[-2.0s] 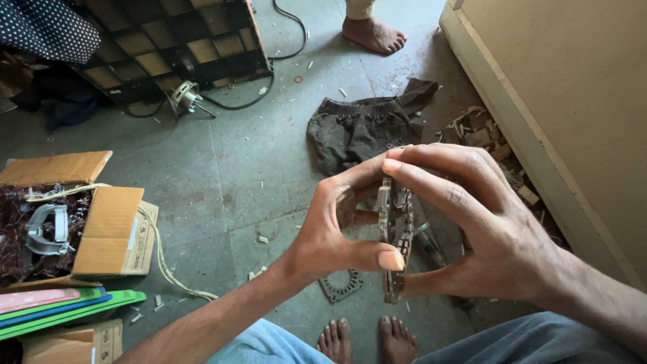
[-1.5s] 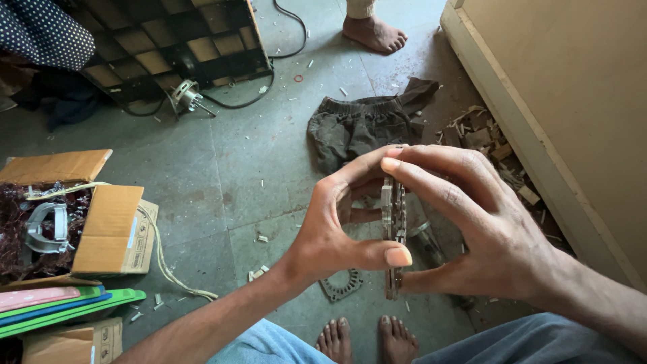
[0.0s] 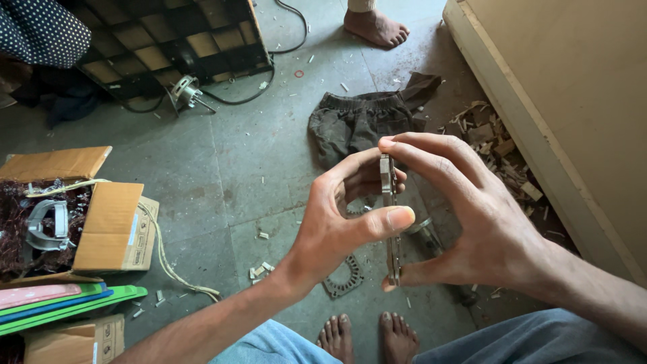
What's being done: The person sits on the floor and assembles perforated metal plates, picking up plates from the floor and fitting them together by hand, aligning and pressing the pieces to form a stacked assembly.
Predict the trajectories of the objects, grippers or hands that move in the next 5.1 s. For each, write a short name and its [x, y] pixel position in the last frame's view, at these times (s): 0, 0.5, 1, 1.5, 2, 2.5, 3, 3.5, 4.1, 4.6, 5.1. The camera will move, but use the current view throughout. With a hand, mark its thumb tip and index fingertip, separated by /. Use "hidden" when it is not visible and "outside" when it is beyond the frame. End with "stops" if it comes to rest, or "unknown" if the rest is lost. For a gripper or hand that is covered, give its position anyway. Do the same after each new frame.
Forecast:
perforated metal plate: [388, 214] [370, 220] [406, 180] [397, 214] [385, 216] [387, 227] [388, 232] [393, 243] [389, 242] [387, 239] [382, 236]
perforated metal plate: [394, 214] [388, 222] [417, 176] [412, 209] [393, 215] [397, 227] [398, 232] [403, 243] [398, 242] [396, 239] [391, 236]
left hand: [407, 215]/[396, 153] [380, 203]/[397, 177] [402, 280]/[344, 104] [414, 256]/[388, 144] [407, 286]/[366, 139] [406, 303]/[367, 146] [403, 310]/[371, 146] [405, 314]/[378, 154] [405, 312]/[375, 150] [406, 310]/[375, 146] [401, 314]/[370, 145]
right hand: [391, 284]/[390, 144] [393, 289]/[382, 141] [408, 249]/[389, 128] [423, 246]/[376, 159] [393, 320]/[399, 124] [382, 289]/[388, 158] [385, 292]/[392, 167] [393, 298]/[404, 172] [385, 290]/[413, 178] [386, 284]/[403, 179] [388, 296]/[400, 177]

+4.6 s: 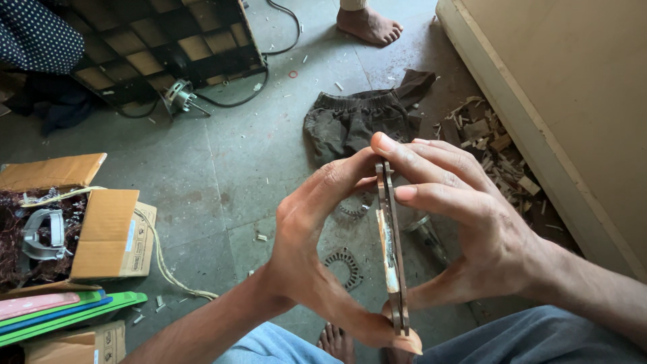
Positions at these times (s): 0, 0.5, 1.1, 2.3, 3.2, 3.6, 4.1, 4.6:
perforated metal plate: [388, 248] [383, 245] [375, 234] [361, 223] [360, 226] [373, 225] [390, 226] [385, 222]
perforated metal plate: [397, 248] [392, 245] [384, 234] [379, 227] [379, 230] [386, 225] [399, 230] [395, 220]
left hand: [410, 322]/[373, 149] [405, 327]/[368, 148] [400, 317]/[361, 142] [399, 317]/[355, 133] [406, 313]/[351, 137] [408, 304]/[365, 134] [413, 283]/[378, 138] [412, 286]/[379, 138]
right hand: [388, 293]/[404, 185] [391, 306]/[400, 183] [388, 302]/[389, 172] [379, 304]/[387, 162] [384, 312]/[387, 167] [395, 318]/[403, 167] [382, 275]/[376, 197] [433, 320]/[408, 184]

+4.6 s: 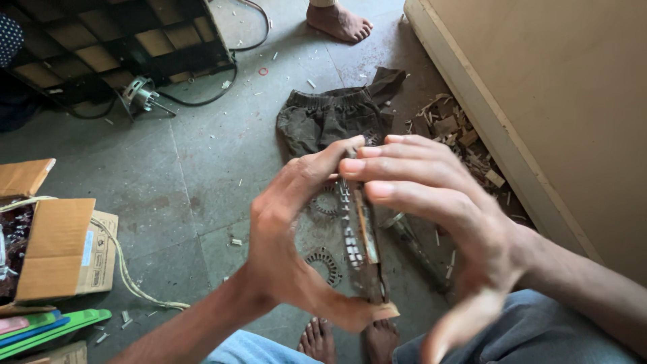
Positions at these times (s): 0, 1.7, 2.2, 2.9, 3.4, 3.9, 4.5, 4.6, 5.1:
perforated metal plate: [358, 231] [369, 226] [401, 248] [399, 215] [392, 215] [386, 223] [386, 222] [387, 222] [385, 229]
perforated metal plate: [368, 229] [382, 226] [411, 251] [408, 215] [403, 215] [395, 223] [397, 222] [397, 222] [391, 229]
left hand: [388, 296]/[348, 142] [338, 248]/[338, 164] [334, 227]/[338, 182] [425, 298]/[404, 148] [422, 282]/[395, 136] [416, 291]/[399, 142] [415, 295]/[393, 144] [417, 295]/[393, 142] [419, 297]/[388, 147]

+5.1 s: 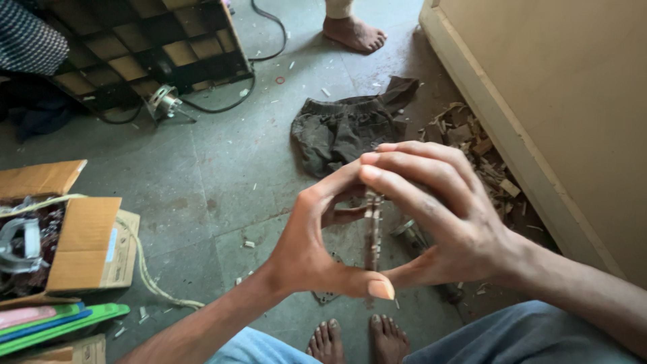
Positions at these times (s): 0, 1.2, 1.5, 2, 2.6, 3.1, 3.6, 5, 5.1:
perforated metal plate: [370, 233] [360, 246] [369, 266] [417, 237] [387, 235] [378, 211] [382, 215] [360, 194] [362, 194]
perforated metal plate: [376, 233] [374, 249] [382, 269] [431, 238] [408, 232] [392, 206] [395, 208] [373, 190] [375, 190]
left hand: [392, 294]/[380, 157] [380, 295]/[378, 172] [397, 311]/[388, 192] [404, 321]/[353, 118] [404, 266]/[360, 157] [384, 210]/[345, 160] [402, 207]/[358, 154] [388, 243]/[335, 135] [396, 253]/[335, 136]
right hand: [360, 275]/[369, 168] [357, 274]/[360, 186] [360, 271]/[363, 202] [377, 290]/[413, 153] [389, 347]/[391, 149] [396, 241]/[381, 213] [397, 243]/[387, 227] [414, 222]/[363, 218] [416, 219]/[364, 218]

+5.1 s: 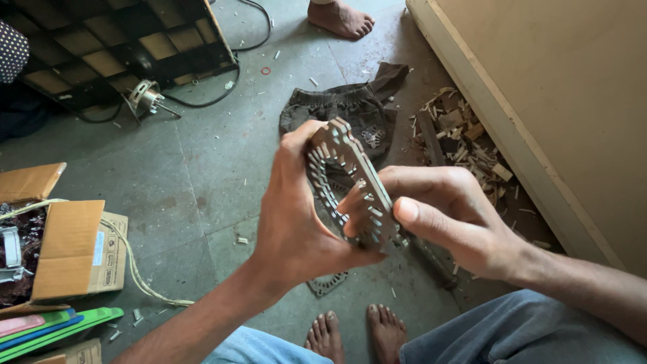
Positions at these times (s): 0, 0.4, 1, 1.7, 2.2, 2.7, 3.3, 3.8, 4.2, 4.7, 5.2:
perforated metal plate: [348, 184] [357, 182] [371, 186] [367, 186] [370, 185] [346, 193] [404, 226] [403, 232] [379, 208] [341, 182] [376, 238]
perforated metal plate: [361, 180] [368, 180] [380, 189] [376, 188] [380, 187] [392, 181] [417, 202] [419, 203] [406, 187] [388, 178] [400, 229]
left hand: [385, 243]/[319, 125] [402, 255]/[333, 135] [378, 216]/[356, 145] [398, 249]/[348, 143] [397, 249]/[350, 147] [359, 200]/[356, 157] [410, 273]/[405, 198] [404, 272]/[404, 204] [376, 227]/[377, 181] [352, 196]/[340, 155] [401, 329]/[368, 150]
right hand: [401, 207]/[351, 208] [402, 165]/[357, 179] [415, 134]/[380, 157] [403, 147]/[370, 174] [411, 147]/[373, 176] [429, 128]/[411, 168] [416, 116]/[419, 189] [421, 115]/[418, 191] [432, 109]/[402, 180] [431, 121]/[401, 167] [421, 135]/[390, 179]

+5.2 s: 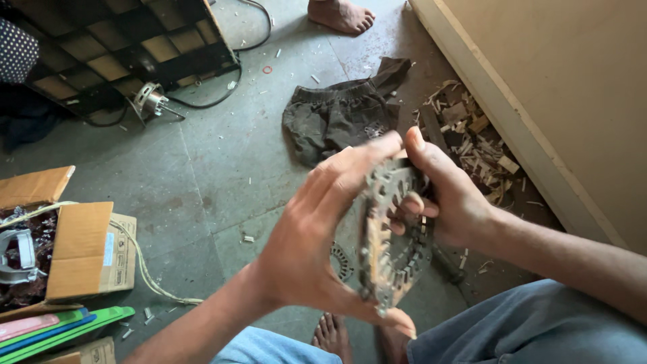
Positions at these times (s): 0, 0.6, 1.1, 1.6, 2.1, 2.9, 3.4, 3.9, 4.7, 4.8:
perforated metal plate: [380, 235] [393, 244] [390, 245] [377, 229] [354, 203] [354, 206] [363, 181] [369, 190] stops
perforated metal plate: [404, 224] [403, 240] [400, 241] [383, 226] [362, 201] [364, 204] [380, 179] [383, 187] stops
left hand: [407, 324]/[370, 147] [429, 316]/[380, 169] [428, 312]/[374, 174] [420, 276]/[360, 163] [391, 240]/[330, 143] [419, 277]/[334, 143] [405, 257]/[342, 117] [408, 263]/[342, 127] [394, 251]/[336, 134] [402, 252]/[338, 126]
right hand: [425, 129]/[393, 175] [408, 142]/[390, 205] [397, 142]/[384, 207] [393, 144]/[341, 169] [381, 271]/[329, 140] [368, 277]/[323, 152] [379, 242]/[345, 147] [429, 249]/[341, 155] [443, 242]/[346, 159] [437, 236]/[343, 158]

